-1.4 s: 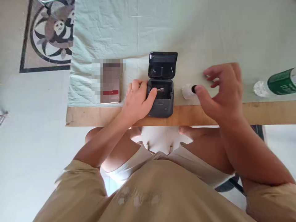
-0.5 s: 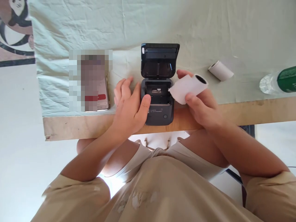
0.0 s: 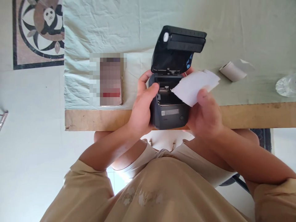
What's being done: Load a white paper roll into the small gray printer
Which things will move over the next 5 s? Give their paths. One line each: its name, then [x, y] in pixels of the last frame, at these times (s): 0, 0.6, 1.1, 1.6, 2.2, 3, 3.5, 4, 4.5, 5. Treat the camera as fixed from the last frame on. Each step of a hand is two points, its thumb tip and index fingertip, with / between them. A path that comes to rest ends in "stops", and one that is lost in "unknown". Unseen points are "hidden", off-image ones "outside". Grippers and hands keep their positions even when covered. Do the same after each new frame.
small gray printer: [169, 100] [169, 101] [170, 102] [172, 102] [171, 103] [174, 105] [174, 106] [174, 104] [175, 99] [178, 103]
thin paper roll with wide black core: [198, 86] [217, 74] [208, 81] [196, 88] [173, 96] [173, 104] [173, 123] [175, 120] [172, 116] [173, 121]
left hand: [153, 82]/[156, 74] [159, 81]/[160, 79] [158, 80]/[161, 79] [162, 82]/[162, 80] [162, 86]/[165, 78] [175, 107]/[162, 76] [170, 101]/[167, 86] [169, 103]/[171, 87] [158, 85]/[169, 92] [158, 84]/[169, 95]
right hand: [199, 88]/[179, 69] [209, 81]/[214, 65] [204, 84]/[208, 64] [188, 97]/[198, 71] [182, 96]/[179, 103] [205, 91]/[188, 70] [185, 112]/[179, 83] [181, 110]/[179, 82] [182, 109]/[184, 79] [180, 120]/[185, 84]

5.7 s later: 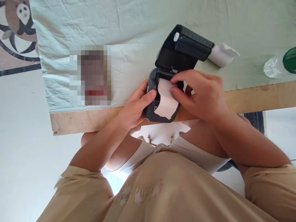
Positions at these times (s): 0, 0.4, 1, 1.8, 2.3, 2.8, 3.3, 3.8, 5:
thin paper roll with wide black core: [167, 93] [172, 97] [209, 75] [201, 72] stops
white paper roll with narrow core: [221, 56] [221, 56] [221, 56] [226, 52] [240, 49] [213, 60] [161, 86] [160, 94] [157, 119]
left hand: [160, 84]/[163, 82] [161, 87]/[163, 83] [146, 79]/[154, 82] [146, 80]/[154, 82] [148, 79]/[155, 80] [152, 80]/[156, 79] [150, 82]/[150, 72] [160, 100]/[151, 73] [158, 103]/[156, 85]
right hand: [175, 86]/[174, 87] [173, 101]/[170, 89] [188, 83]/[194, 77] [219, 66]/[226, 43] [228, 54]/[233, 34] [196, 76]/[210, 15] [167, 88]/[166, 93] [185, 87]/[181, 64] [162, 109]/[166, 76]

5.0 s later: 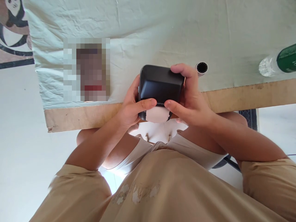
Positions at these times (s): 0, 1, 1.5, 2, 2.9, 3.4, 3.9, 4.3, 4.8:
thin paper roll with wide black core: [200, 69] [200, 69] [200, 69] [200, 69] [200, 69] [195, 65] [184, 71] [171, 78] [162, 90]
white paper roll with narrow core: [157, 114] [158, 110] [164, 90] [170, 94] [229, 58] stops
left hand: [158, 98]/[155, 80] [144, 73]/[153, 83] [155, 79]/[157, 76] [160, 82]/[160, 77] [154, 76]/[159, 74] [154, 77]/[156, 76] [153, 77]/[155, 77] [159, 83]/[154, 75] [163, 93]/[153, 73]
right hand: [162, 104]/[166, 71] [165, 104]/[167, 74] [184, 70]/[184, 74] [176, 98]/[170, 87] [223, 64]/[242, 37] [187, 78]/[188, 54] unknown

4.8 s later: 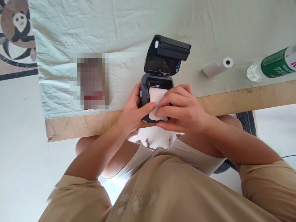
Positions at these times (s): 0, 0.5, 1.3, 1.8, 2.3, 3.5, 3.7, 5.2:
small gray printer: [157, 97] [159, 98] [161, 101] [160, 100] [159, 100] [161, 99] [162, 99] [159, 97]
thin paper roll with wide black core: [158, 99] [162, 101] [160, 120] [159, 118] [159, 117] [166, 102] [168, 102] [190, 81]
left hand: [159, 100]/[150, 82] [159, 116]/[145, 77] [157, 101]/[155, 89] [156, 99]/[154, 88] [148, 86]/[154, 88] [163, 111]/[159, 85] [164, 107]/[160, 87] [150, 87]/[155, 89]
right hand: [159, 114]/[163, 115] [186, 84]/[188, 65] [165, 113]/[161, 79] [163, 110]/[160, 79] unknown

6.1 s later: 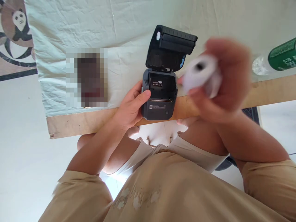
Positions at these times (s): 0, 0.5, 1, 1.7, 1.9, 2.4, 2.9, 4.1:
white paper roll with narrow core: [209, 63] [162, 86] [159, 99] [159, 110] [160, 111] [158, 118] [158, 116] [160, 95]

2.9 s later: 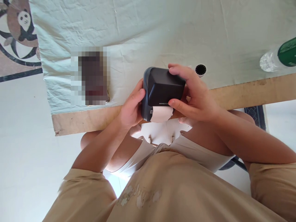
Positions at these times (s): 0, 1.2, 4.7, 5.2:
white paper roll with narrow core: [161, 113] [163, 92] [238, 50] [238, 50]
left hand: [144, 83]/[155, 84] [151, 83]/[157, 81] [151, 78]/[156, 81] [151, 83]/[155, 82]
right hand: [167, 102]/[163, 74] [186, 82]/[184, 80] [246, 63]/[220, 83] [187, 83]/[190, 66]

